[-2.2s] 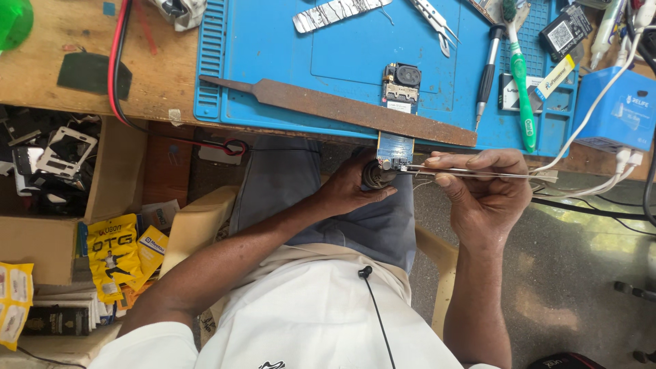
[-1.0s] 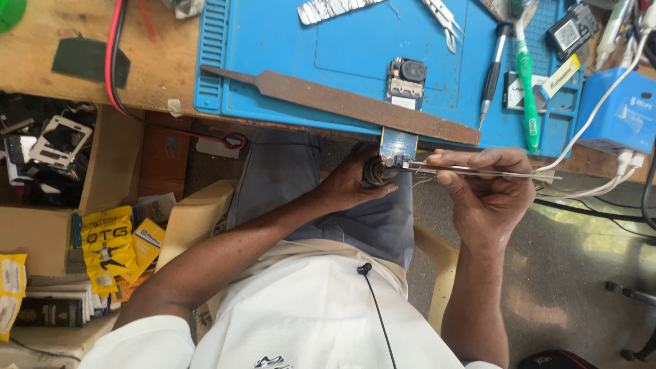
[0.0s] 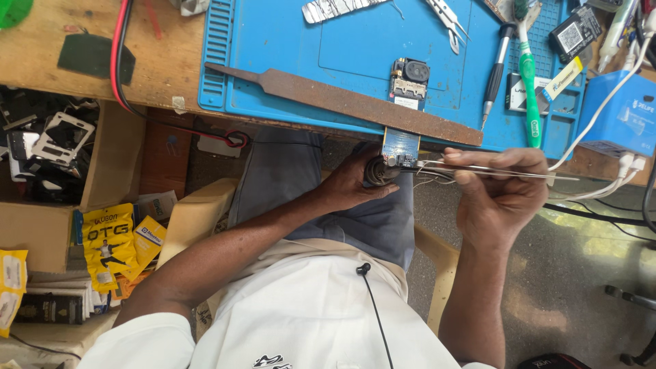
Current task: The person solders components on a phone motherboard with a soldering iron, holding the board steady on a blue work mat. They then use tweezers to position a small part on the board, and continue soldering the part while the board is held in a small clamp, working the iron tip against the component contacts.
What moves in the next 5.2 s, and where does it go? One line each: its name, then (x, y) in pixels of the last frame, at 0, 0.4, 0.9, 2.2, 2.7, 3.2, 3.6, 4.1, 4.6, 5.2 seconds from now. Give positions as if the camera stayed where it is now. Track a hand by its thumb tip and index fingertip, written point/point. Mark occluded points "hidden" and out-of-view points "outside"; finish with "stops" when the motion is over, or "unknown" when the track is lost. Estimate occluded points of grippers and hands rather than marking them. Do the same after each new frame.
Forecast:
right hand: (462, 172)/(493, 163) (459, 175)/(492, 167) (461, 173)/(493, 163) (447, 174)/(481, 165) stops

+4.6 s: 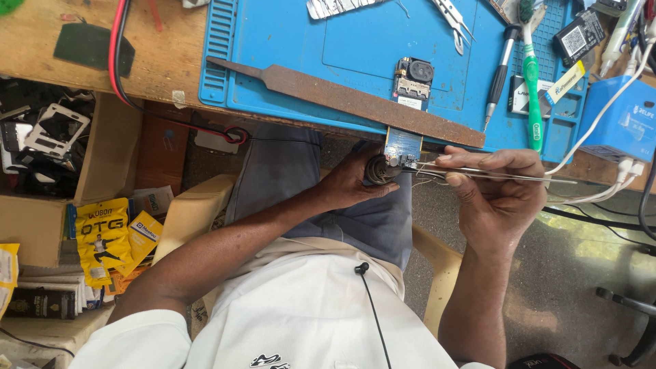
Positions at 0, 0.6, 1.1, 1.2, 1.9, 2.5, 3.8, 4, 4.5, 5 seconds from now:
long metal tweezers: (496, 175) (489, 178) (488, 176) (489, 176) (492, 174) (502, 154) (496, 174) (494, 175) (493, 174) (490, 178)
right hand: (452, 172)/(485, 164) (447, 174)/(479, 165) (447, 173)/(480, 164) (446, 173)/(480, 164) (448, 173)/(481, 162) (477, 159)/(504, 142) (452, 172)/(487, 164) (450, 172)/(485, 165) (449, 171)/(483, 162) (444, 173)/(480, 164)

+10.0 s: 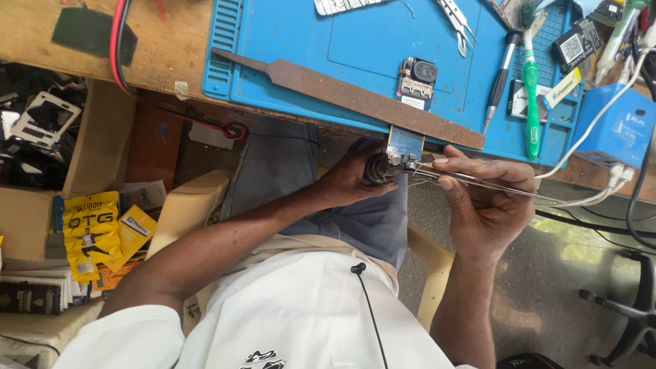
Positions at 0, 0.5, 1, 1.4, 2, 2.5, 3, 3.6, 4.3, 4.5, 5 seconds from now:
hot air soldering handpiece: (380, 170) (381, 170) (381, 171) (381, 170) (381, 170) (380, 171) (380, 178) (387, 182) (382, 180) stops
left hand: (393, 190)/(398, 152) (394, 190)/(398, 152) (394, 190)/(399, 153) (393, 190)/(398, 153) (394, 190)/(398, 154) (393, 191)/(397, 157) (395, 198)/(390, 186) (402, 198)/(401, 188) stops
right hand: (446, 175)/(482, 171) (442, 177)/(475, 173) (438, 180)/(468, 175) (438, 179)/(472, 170) (447, 174)/(480, 172) (449, 173)/(484, 169) (451, 184)/(484, 180) (457, 189)/(485, 182) (452, 196)/(476, 188) stops

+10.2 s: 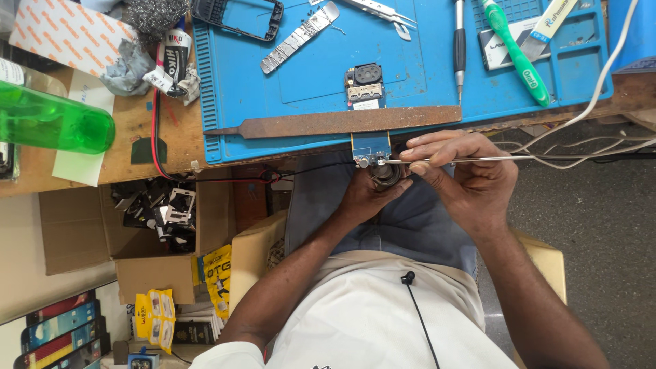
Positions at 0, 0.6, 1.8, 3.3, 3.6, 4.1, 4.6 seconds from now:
right hand: (417, 168)/(435, 159) (425, 163)/(446, 153) (418, 165)/(436, 157) (413, 161)/(433, 161) (410, 162)/(432, 160) (411, 161)/(430, 158) (412, 158)/(435, 159)

